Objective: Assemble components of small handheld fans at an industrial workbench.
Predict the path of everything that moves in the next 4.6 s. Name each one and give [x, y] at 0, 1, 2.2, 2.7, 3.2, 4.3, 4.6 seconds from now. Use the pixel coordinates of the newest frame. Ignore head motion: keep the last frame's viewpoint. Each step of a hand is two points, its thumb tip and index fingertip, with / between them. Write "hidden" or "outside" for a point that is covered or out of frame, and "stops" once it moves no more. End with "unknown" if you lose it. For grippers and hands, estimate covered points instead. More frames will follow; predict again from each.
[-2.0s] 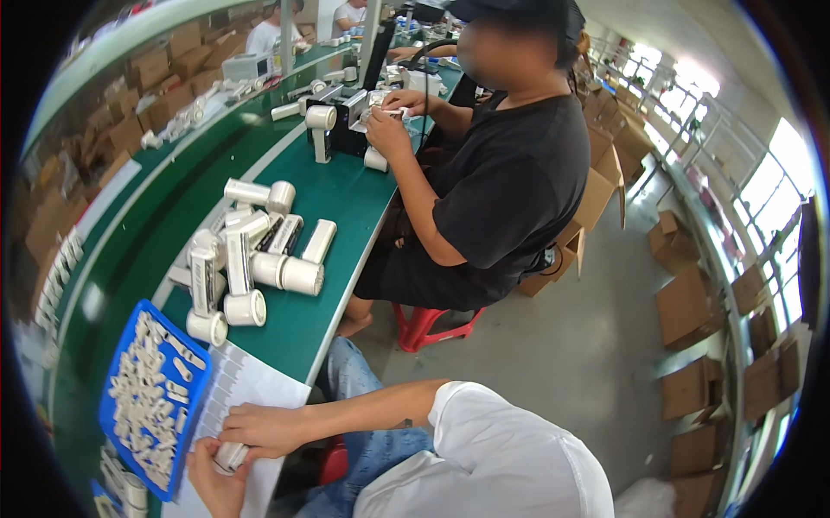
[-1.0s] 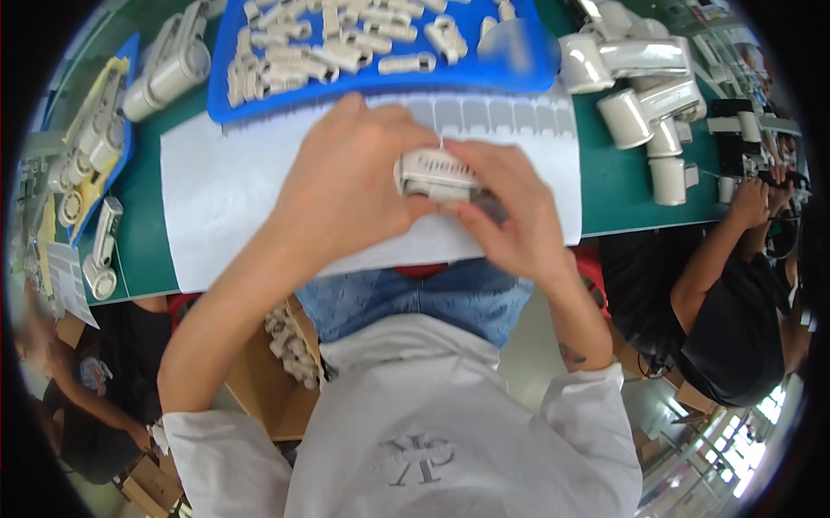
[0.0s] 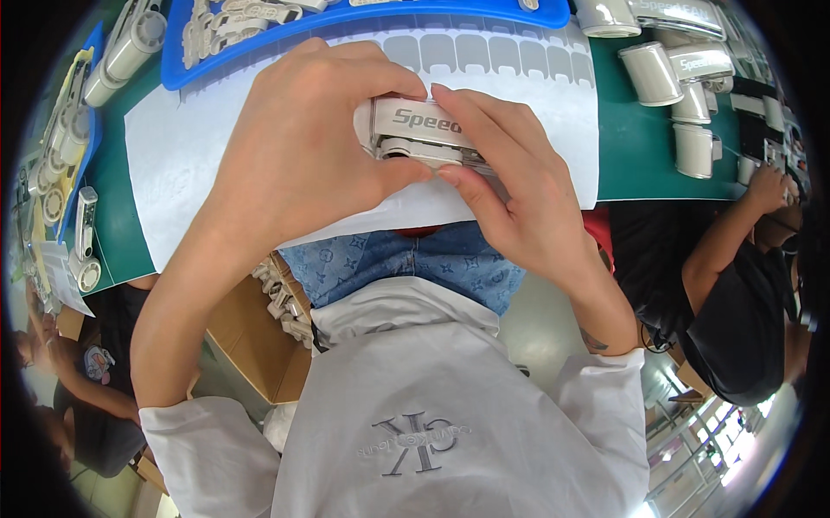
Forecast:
white handheld fan: [418, 132] [53, 255] hidden hidden hidden hidden hidden
left hand: [396, 164]/[407, 95] [61, 265]/[55, 273] unknown
right hand: [451, 171]/[440, 94] [592, 154]/[602, 100] unknown

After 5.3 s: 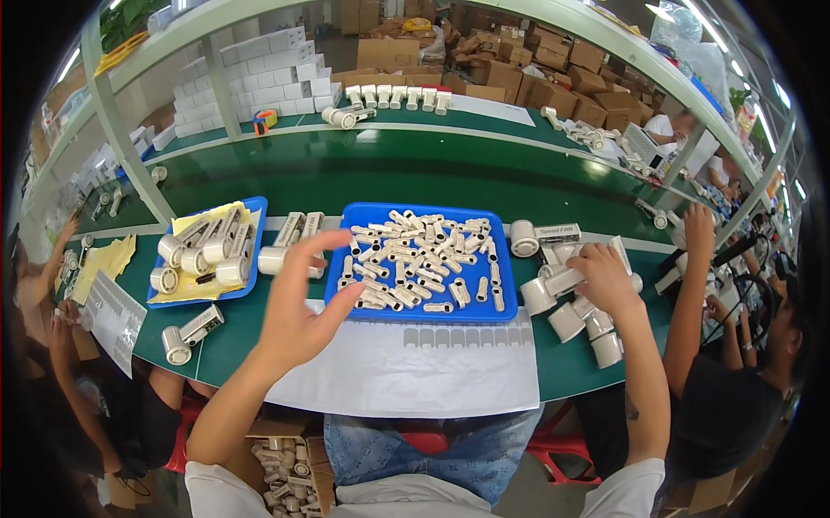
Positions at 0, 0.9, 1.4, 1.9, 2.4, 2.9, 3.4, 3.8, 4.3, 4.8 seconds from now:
white handheld fan: [555, 286] [435, 355] [452, 359] [463, 364] [446, 357] [444, 359] [447, 377] [443, 374] [443, 368] [435, 371]
small white switch cover: hidden [388, 283] [478, 355] [501, 494] [460, 355] [456, 358] [445, 384] [440, 382] stops
left hand: [357, 292]/[342, 239] [401, 292]/[400, 285] [470, 368]/[476, 336] [445, 376]/[454, 351] [444, 372]/[452, 346] [442, 372]/[450, 350] [434, 394]/[433, 377] [441, 392]/[440, 364] [435, 386]/[436, 355] [434, 387]/[431, 358]
right hand: [585, 290]/[574, 264] [467, 349]/[470, 352] [494, 348]/[476, 346] [502, 481]/[483, 464] [466, 365]/[463, 348] [470, 369]/[465, 353] [454, 393]/[450, 356] [450, 393]/[447, 357] [445, 386]/[444, 352] [443, 388]/[442, 356]

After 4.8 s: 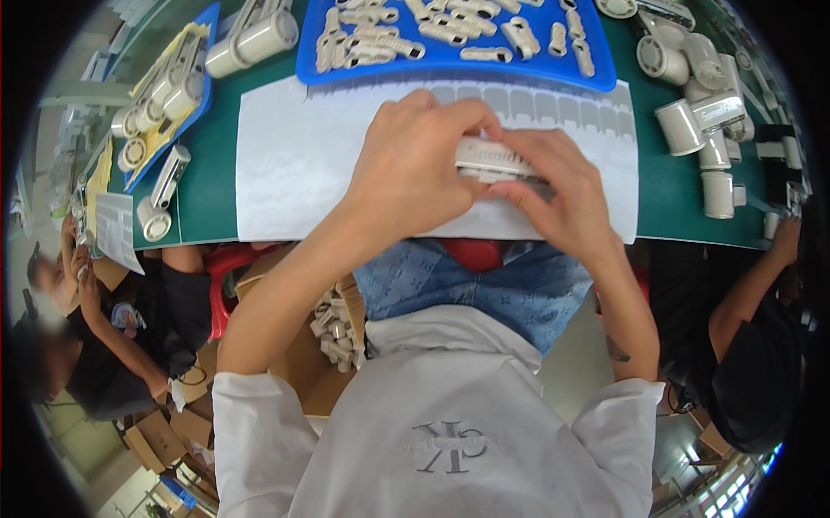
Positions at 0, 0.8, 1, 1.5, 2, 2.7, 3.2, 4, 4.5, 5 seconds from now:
white handheld fan: [486, 159] [480, 175] [478, 178] [449, 188] [499, 227] [487, 203] [520, 150] [537, 159] [541, 161] [412, 43]
small white switch cover: [488, 176] [483, 189] [479, 192] [506, 230] [518, 263] [514, 232] [529, 162] [531, 173] [532, 175] [386, 87]
left hand: [485, 187]/[480, 138] [468, 196]/[490, 155] [467, 196]/[496, 152] [475, 187]/[483, 119] [553, 188]/[523, 152] [511, 137]/[505, 140] [494, 172]/[526, 113] [525, 191]/[527, 136] [512, 189]/[523, 138] [391, 101]/[423, 57]
right hand: [499, 189]/[498, 135] [499, 200]/[495, 138] [502, 203]/[500, 144] [526, 194]/[483, 169] [477, 324]/[460, 246] [473, 277]/[457, 216] [526, 183]/[521, 121] [542, 192]/[550, 133] [547, 195]/[549, 136] [661, 294]/[629, 257]

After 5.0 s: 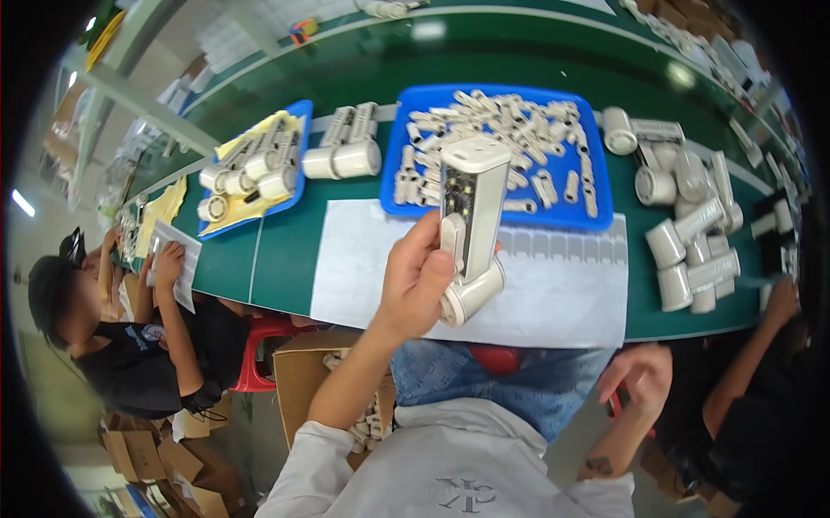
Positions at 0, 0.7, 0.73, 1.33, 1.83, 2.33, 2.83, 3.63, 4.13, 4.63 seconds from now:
white handheld fan: [471, 227] [237, 266] [235, 269] [211, 269] [198, 234] [206, 265] stops
white handheld fan: [638, 131] [638, 131] [638, 131] [638, 131] [638, 131] [639, 131] [618, 115] [494, 261] [507, 266] [507, 266]
small white switch cover: hidden hidden hidden hidden hidden hidden hidden [547, 178] [543, 221] [551, 478]
left hand: [456, 259]/[473, 218] [236, 267]/[241, 258] [231, 267]/[234, 262] [203, 250]/[206, 260] [209, 222]/[204, 216] [619, 145]/[615, 100] [600, 134]/[592, 85] [477, 249]/[470, 232] [489, 254]/[489, 213] [524, 461]/[543, 436]
right hand: [635, 377]/[610, 353] outside outside [508, 406]/[489, 400] [597, 343]/[617, 339] [565, 344]/[604, 335] [560, 357]/[588, 338] [546, 186]/[554, 176] [552, 233]/[548, 202] [567, 487]/[564, 444]

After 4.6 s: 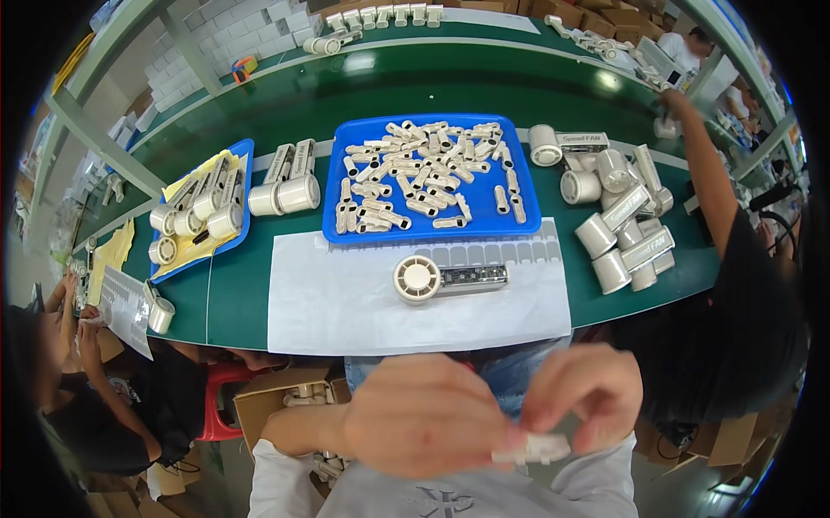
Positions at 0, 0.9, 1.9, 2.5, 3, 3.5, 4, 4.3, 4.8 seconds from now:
white handheld fan: [449, 277] [449, 275] [459, 311] [465, 306] [254, 281] [200, 284] [188, 298] stops
small white switch cover: [532, 449] [461, 272] [460, 320] [462, 316] [252, 284] hidden hidden hidden hidden
left hand: [500, 442]/[511, 410] [447, 291]/[447, 263] [444, 329]/[446, 308] [464, 318]/[451, 297] [265, 290]/[245, 267] [211, 291]/[194, 273] [244, 285]/[238, 275] [339, 289]/[338, 277] unknown
right hand: [551, 456]/[533, 416] [472, 283]/[465, 266] [468, 329]/[460, 283] [470, 324]/[465, 285] [570, 361]/[552, 332] [538, 348]/[528, 323] [610, 206]/[607, 187] [562, 142]/[552, 117] [569, 139]/[565, 107]

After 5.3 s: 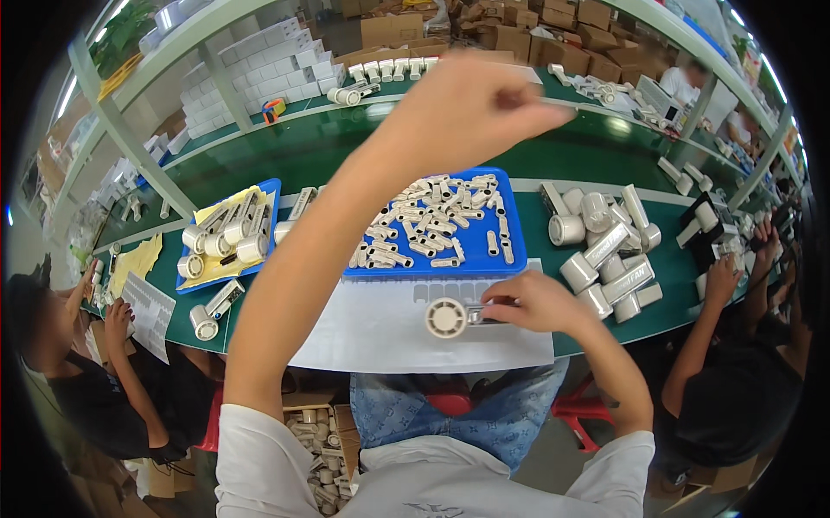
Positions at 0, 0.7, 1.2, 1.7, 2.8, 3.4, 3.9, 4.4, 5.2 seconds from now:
white handheld fan: [464, 316] [454, 318] [467, 316] [477, 319] [458, 310] [465, 331] [468, 327] [464, 324] [254, 305]
small white switch cover: hidden [459, 238] [506, 315] [499, 385] [470, 312] [464, 340] [467, 334] [463, 333] [253, 305]
left hand: [557, 126]/[520, 123] [454, 244]/[455, 231] [500, 337]/[504, 290] [458, 339]/[465, 306] [462, 327]/[467, 304] [454, 337]/[466, 314] [459, 335]/[463, 310] [468, 341]/[463, 310] [260, 312]/[245, 291]
right hand: [488, 317]/[488, 303] [490, 313]/[485, 298] [502, 329]/[501, 301] [496, 391]/[487, 363] [483, 316]/[485, 305] [469, 351]/[469, 311] [467, 345]/[470, 312] [471, 339]/[471, 308] [566, 332]/[570, 304]

